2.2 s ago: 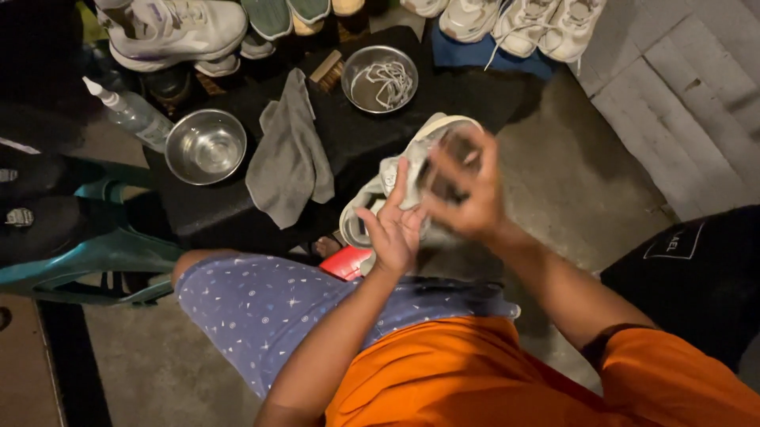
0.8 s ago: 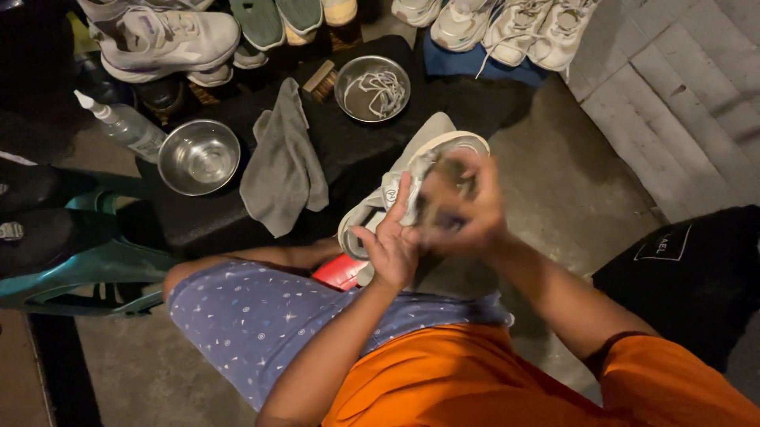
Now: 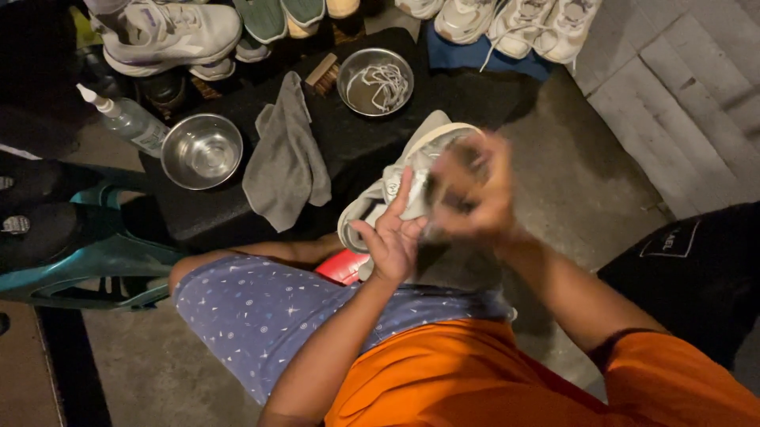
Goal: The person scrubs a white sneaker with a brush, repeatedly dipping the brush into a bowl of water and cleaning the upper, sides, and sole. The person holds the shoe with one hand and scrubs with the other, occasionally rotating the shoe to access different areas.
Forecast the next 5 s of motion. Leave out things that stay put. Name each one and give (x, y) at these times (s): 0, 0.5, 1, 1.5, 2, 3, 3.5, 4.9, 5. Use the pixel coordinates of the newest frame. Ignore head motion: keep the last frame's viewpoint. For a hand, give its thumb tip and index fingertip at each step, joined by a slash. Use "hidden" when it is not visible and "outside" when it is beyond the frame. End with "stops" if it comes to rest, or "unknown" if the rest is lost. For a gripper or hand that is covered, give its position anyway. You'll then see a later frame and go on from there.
white mesh sneaker without laces: (411, 187) (406, 188) (407, 190) (410, 192) (396, 184) (408, 193) (401, 194) (414, 180) (412, 178)
wooden brush with black bristles: (460, 174) (454, 166) (461, 146) (447, 158) (426, 189) (461, 152) (443, 169) (467, 159) (466, 153)
left hand: (346, 226)/(405, 174) (332, 227)/(396, 164) (334, 230)/(400, 173) (337, 228)/(406, 167) (335, 223)/(403, 166) (339, 222)/(405, 168) (344, 219)/(405, 170) (409, 186)/(402, 166) (399, 190)/(405, 180)
right hand: (434, 190)/(443, 152) (421, 198)/(434, 150) (431, 174)/(452, 133) (422, 178)/(433, 145) (402, 230)/(402, 186) (433, 183)/(448, 142) (418, 191)/(423, 155) (481, 172)/(468, 123) (482, 165)/(468, 120)

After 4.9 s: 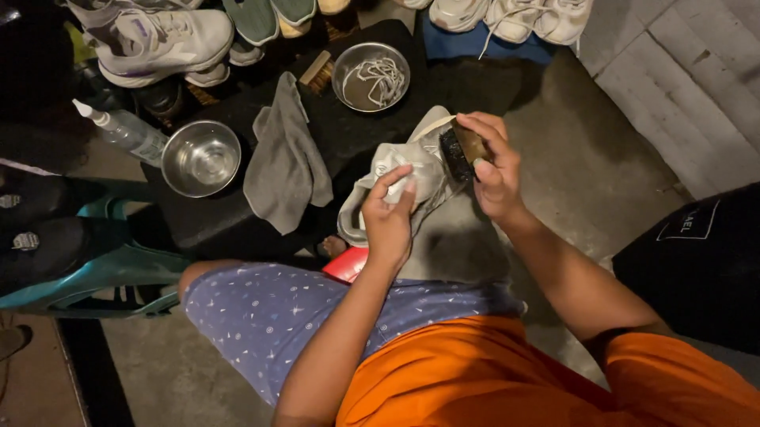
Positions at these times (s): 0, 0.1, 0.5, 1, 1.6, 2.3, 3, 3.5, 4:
white mesh sneaker without laces: (412, 176) (409, 174) (411, 177) (412, 178) (409, 178) (403, 175) (385, 169) (377, 156) (382, 161)
wooden brush with black bristles: (463, 152) (463, 145) (457, 143) (463, 141) (464, 143) (459, 136) (359, 75) (356, 80) (364, 86)
left hand: (407, 182)/(399, 162) (398, 187)/(402, 177) (402, 182)/(377, 162) (438, 193)/(440, 177) (426, 182)/(432, 159) (428, 186)/(414, 161) (408, 174)/(370, 132) (361, 138)/(364, 126) (370, 145)/(367, 131)
right hand: (479, 164)/(463, 114) (479, 157)/(463, 110) (474, 150)/(454, 113) (485, 139)/(460, 107) (491, 141)/(463, 112) (492, 125)/(454, 107) (354, 87)/(351, 39) (364, 110)/(340, 47) (381, 112)/(349, 87)

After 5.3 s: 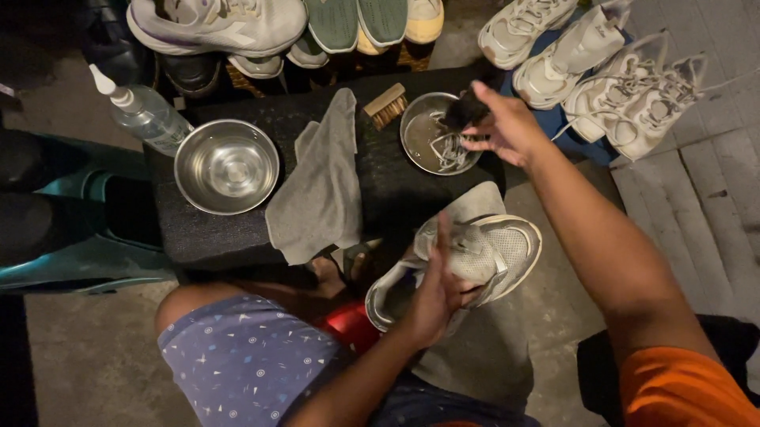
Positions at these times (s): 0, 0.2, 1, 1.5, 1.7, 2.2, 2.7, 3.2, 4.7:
white mesh sneaker without laces: (460, 267) (461, 266) (462, 282) (462, 278) (466, 281) (460, 288) (465, 283) (474, 284) (485, 294)
wooden brush with black bristles: (467, 111) (472, 104) (460, 110) (454, 118) (494, 154) (526, 294) (537, 298) (517, 328) (506, 330)
left hand: (427, 245)/(443, 214) (428, 245)/(442, 212) (429, 254)/(437, 220) (435, 259)/(450, 225) (452, 270)/(460, 235) (421, 282)/(473, 243) (414, 285)/(474, 242) (404, 293)/(470, 250) (402, 294)/(482, 244)
right hand: (474, 84)/(462, 103) (487, 75)/(490, 81) (465, 79)/(468, 83) (448, 102)/(447, 93) (511, 123)/(483, 123) (483, 311)/(514, 269) (490, 324)/(575, 247) (473, 339)/(518, 291) (517, 302)/(559, 271)

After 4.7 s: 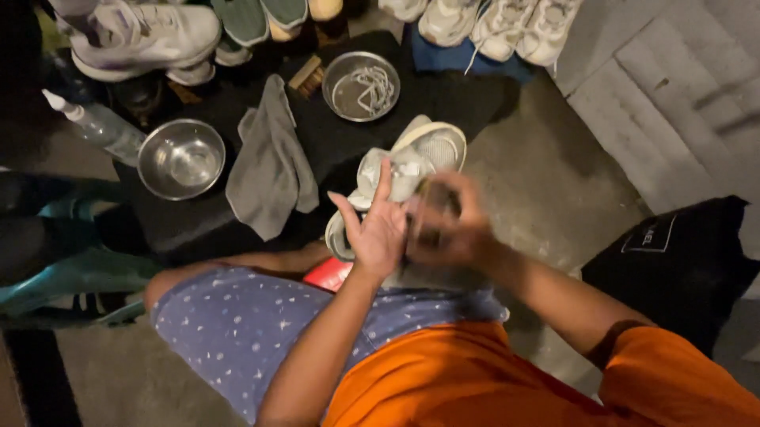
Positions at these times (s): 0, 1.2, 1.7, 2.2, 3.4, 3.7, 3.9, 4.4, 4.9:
wooden brush with black bristles: (431, 217) (422, 218) (456, 198) (475, 185) (445, 206) (423, 232) (439, 185) (428, 224) (448, 201)
left hand: (320, 197)/(387, 148) (332, 200)/(375, 158) (321, 204)/(375, 152) (324, 205)/(379, 154) (315, 208)/(365, 153) (321, 205)/(370, 150) (320, 202)/(377, 144) (321, 202)/(367, 152) (319, 203)/(369, 151)
right hand: (435, 192)/(454, 150) (394, 253)/(403, 205) (432, 228)/(445, 181) (460, 223)/(473, 166) (419, 240)/(432, 190) (404, 280)/(408, 221) (408, 209)/(435, 169) (407, 263)/(417, 208) (422, 231)/(436, 181)

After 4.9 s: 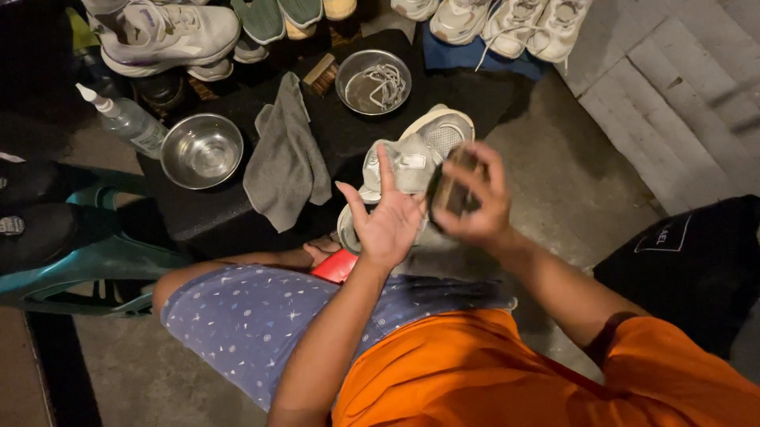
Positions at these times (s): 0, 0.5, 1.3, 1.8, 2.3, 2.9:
wooden brush with black bristles: (457, 186) (459, 178) (460, 155) (462, 161) (428, 207) (434, 187)
right hand: (432, 215)/(445, 167) (470, 197)/(450, 156) (440, 174)/(459, 132) (439, 177)/(461, 136) (405, 247)/(416, 193) (407, 221)/(427, 169)

